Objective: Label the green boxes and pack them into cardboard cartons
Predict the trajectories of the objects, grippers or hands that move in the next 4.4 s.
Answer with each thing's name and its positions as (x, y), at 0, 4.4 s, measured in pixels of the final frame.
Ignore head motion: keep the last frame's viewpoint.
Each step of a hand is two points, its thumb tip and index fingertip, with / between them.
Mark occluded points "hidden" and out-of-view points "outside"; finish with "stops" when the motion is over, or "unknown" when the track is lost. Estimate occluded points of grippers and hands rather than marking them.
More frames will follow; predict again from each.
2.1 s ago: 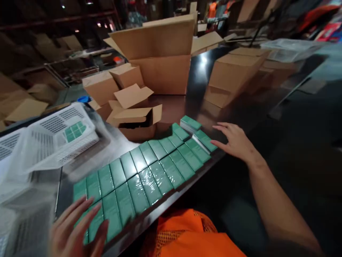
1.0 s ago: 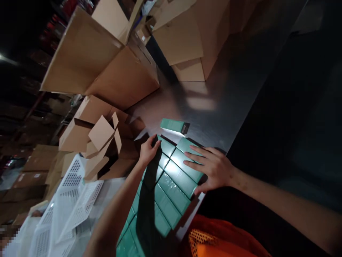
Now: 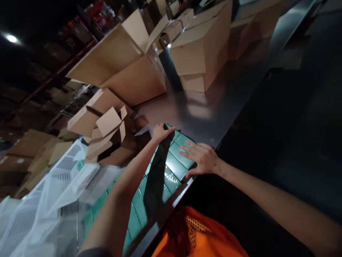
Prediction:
left hand: (174, 128)/(165, 123) (76, 217)/(84, 217)

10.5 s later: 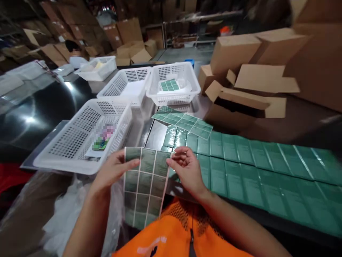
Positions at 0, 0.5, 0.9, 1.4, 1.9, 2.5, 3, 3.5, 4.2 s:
sheet of green labels: (145, 184) (145, 175) (146, 178) (145, 176) (137, 179) (141, 197) (145, 198) (144, 196) (144, 177)
green label sticker: hidden hidden hidden (158, 171) (153, 214) (159, 162) (161, 163) stops
left hand: (139, 161)/(140, 155) (133, 157)/(130, 155) (132, 162)/(128, 160) (133, 164)/(131, 162) (129, 161)/(127, 161) (154, 167)/(152, 175) (157, 167)/(152, 178) (157, 167)/(150, 176) (131, 154)/(133, 168)
right hand: (166, 159)/(174, 153) (159, 166)/(163, 161) (160, 165)/(162, 166) (161, 169)/(161, 161) (164, 208)/(164, 212) (160, 154)/(164, 155) (163, 154)/(167, 157) (163, 155)/(167, 157) (149, 183)/(154, 174)

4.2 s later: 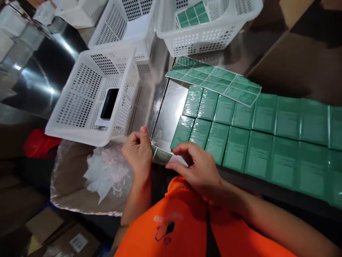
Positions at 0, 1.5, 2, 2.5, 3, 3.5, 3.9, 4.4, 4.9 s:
sheet of green labels: (162, 155) (170, 154) (171, 164) (162, 191) (173, 185) (175, 185) (177, 180) (187, 152) (187, 156)
green label sticker: hidden (183, 152) (188, 156) (210, 149) (200, 144) (198, 143) (204, 140) stops
green label sticker: hidden hidden hidden hidden hidden hidden hidden (179, 143) (188, 150)
left hand: (143, 127)/(147, 143) (151, 131)/(154, 146) (146, 132)/(151, 147) (182, 146)/(181, 144) (193, 148)/(184, 157) (192, 146)/(185, 156) (182, 136)/(172, 149) (180, 146)/(173, 129) (182, 153)/(182, 144)
right hand: (169, 162)/(174, 151) (180, 162)/(178, 162) (182, 175)/(180, 180) (216, 140)/(219, 141) (205, 132)/(208, 133) (203, 131)/(206, 134) (207, 136)/(217, 128) (200, 145)/(202, 143) (190, 146)/(193, 145)

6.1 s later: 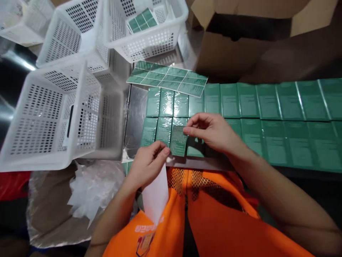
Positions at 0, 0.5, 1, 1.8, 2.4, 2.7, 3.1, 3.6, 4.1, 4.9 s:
sheet of green labels: (154, 191) (163, 186) (165, 185) (133, 147) (143, 161) (155, 160) (129, 181) (169, 194) (175, 192) (156, 171)
green label sticker: hidden hidden hidden (148, 159) (156, 162) (173, 160) (221, 162) (197, 143) (196, 143) hidden
left hand: (169, 149)/(166, 156) (174, 147)/(168, 158) (174, 147)/(169, 159) (58, 123)/(83, 117) (120, 154)/(115, 155) (131, 149)/(129, 148) (137, 134)/(143, 141) (191, 150)/(185, 158) (191, 149)/(184, 159) (123, 119)/(137, 140)
right hand: (180, 131)/(187, 129) (180, 129)/(185, 130) (180, 129)/(186, 127) (152, 156)/(159, 134) (162, 150)/(159, 150) (181, 153)/(176, 155) (227, 155)/(226, 153) (198, 130)/(199, 130) (196, 129)/(198, 130) (177, 169)/(174, 142)

